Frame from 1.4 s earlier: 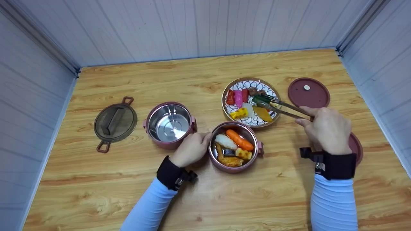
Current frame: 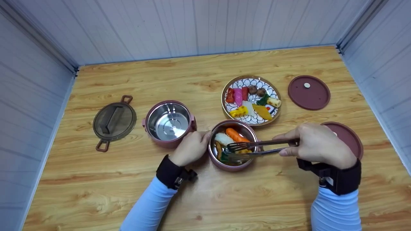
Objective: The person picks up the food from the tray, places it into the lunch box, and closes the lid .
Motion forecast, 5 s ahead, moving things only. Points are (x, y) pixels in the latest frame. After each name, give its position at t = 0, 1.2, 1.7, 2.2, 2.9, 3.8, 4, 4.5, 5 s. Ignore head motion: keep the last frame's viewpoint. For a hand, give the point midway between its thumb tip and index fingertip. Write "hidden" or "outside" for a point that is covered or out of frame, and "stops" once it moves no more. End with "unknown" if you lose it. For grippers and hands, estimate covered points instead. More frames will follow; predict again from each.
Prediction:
metal tongs: (263, 148) (273, 112) (266, 111) (265, 109) (271, 112) (263, 134) (266, 138) (261, 136) (257, 135)
yellow pepper piece: (239, 112) (239, 112) (239, 112) (236, 108) (236, 108) (231, 131) (236, 133) (236, 133) (229, 133)
right hand: (273, 146) (281, 114) (274, 114) (274, 112) (283, 115) (274, 133) (278, 137) (275, 134) (269, 136)

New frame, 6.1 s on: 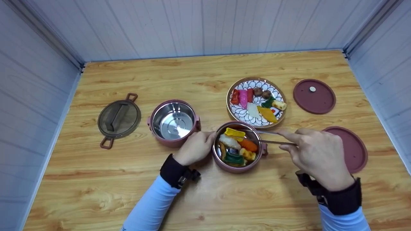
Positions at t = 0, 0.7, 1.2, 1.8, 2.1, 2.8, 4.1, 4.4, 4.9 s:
metal tongs: (270, 138) (263, 140) (269, 136) (267, 138) (283, 124) (276, 126) (284, 97) (287, 95) (267, 129)
brown meatball: (266, 94) (266, 94) (266, 94) (266, 94) (266, 94) (266, 94) (266, 94) (267, 90) (234, 128)
right hand: (277, 136) (273, 137) (276, 135) (275, 137) (287, 124) (286, 127) (294, 101) (297, 100) (279, 131)

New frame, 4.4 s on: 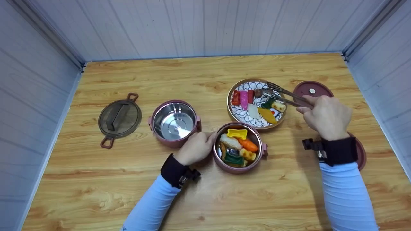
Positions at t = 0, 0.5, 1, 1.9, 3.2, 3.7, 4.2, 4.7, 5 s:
metal tongs: (288, 97) (268, 130) (255, 143) (295, 104) (288, 119) (291, 119) (294, 114) (292, 110) (289, 111)
brown meatball: (267, 92) (234, 129) (222, 147) stops
flat orange-yellow slice: (267, 116) (267, 116) (267, 116) (267, 116) (267, 116) (269, 113) (269, 104) (265, 99) (259, 98)
left hand: (216, 133) (213, 138) (212, 138) (215, 137) (200, 120) (150, 105) (150, 112) stops
right hand: (297, 102) (279, 132) (263, 142) (303, 112) (301, 124) (303, 123) (308, 119) (306, 117) (301, 117)

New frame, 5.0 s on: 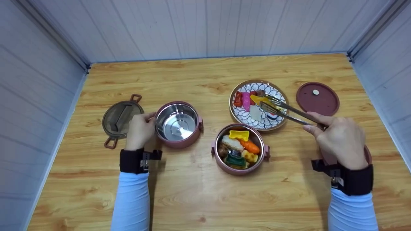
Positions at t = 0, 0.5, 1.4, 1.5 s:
metal tongs: (291, 112) (279, 114) (204, 106) (201, 107)
flat orange-yellow slice: (261, 100) (243, 98) (181, 111) (179, 112)
right hand: (303, 119) (290, 120) (215, 103) (209, 103)

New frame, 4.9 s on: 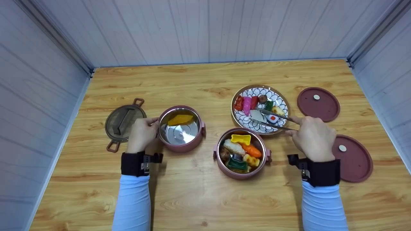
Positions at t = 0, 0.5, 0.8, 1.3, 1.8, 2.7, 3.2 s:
metal tongs: (277, 121) (277, 123) (276, 122) (277, 121) (277, 123) (239, 117) (198, 122)
flat white slice: (257, 116) (258, 116) (258, 116) (259, 116) (259, 117) (213, 111) (183, 127)
right hand: (286, 124) (285, 127) (285, 126) (287, 128) (284, 127) (248, 118) (205, 119)

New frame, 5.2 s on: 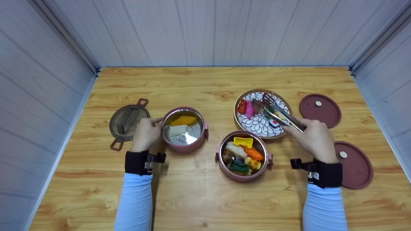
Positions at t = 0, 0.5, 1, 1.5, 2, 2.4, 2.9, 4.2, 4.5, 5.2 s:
metal tongs: (281, 115) (281, 117) (283, 116) (289, 115) (284, 112) (240, 122) (210, 126) (251, 105) (282, 111) (275, 117)
flat dark red slice: (256, 107) (259, 106) (259, 105) (262, 104) (252, 98) (203, 117) (182, 133) (182, 140) stops
right hand: (284, 121) (283, 123) (288, 123) (296, 121) (291, 118) (250, 126) (219, 123) (260, 109) (290, 116) (283, 122)

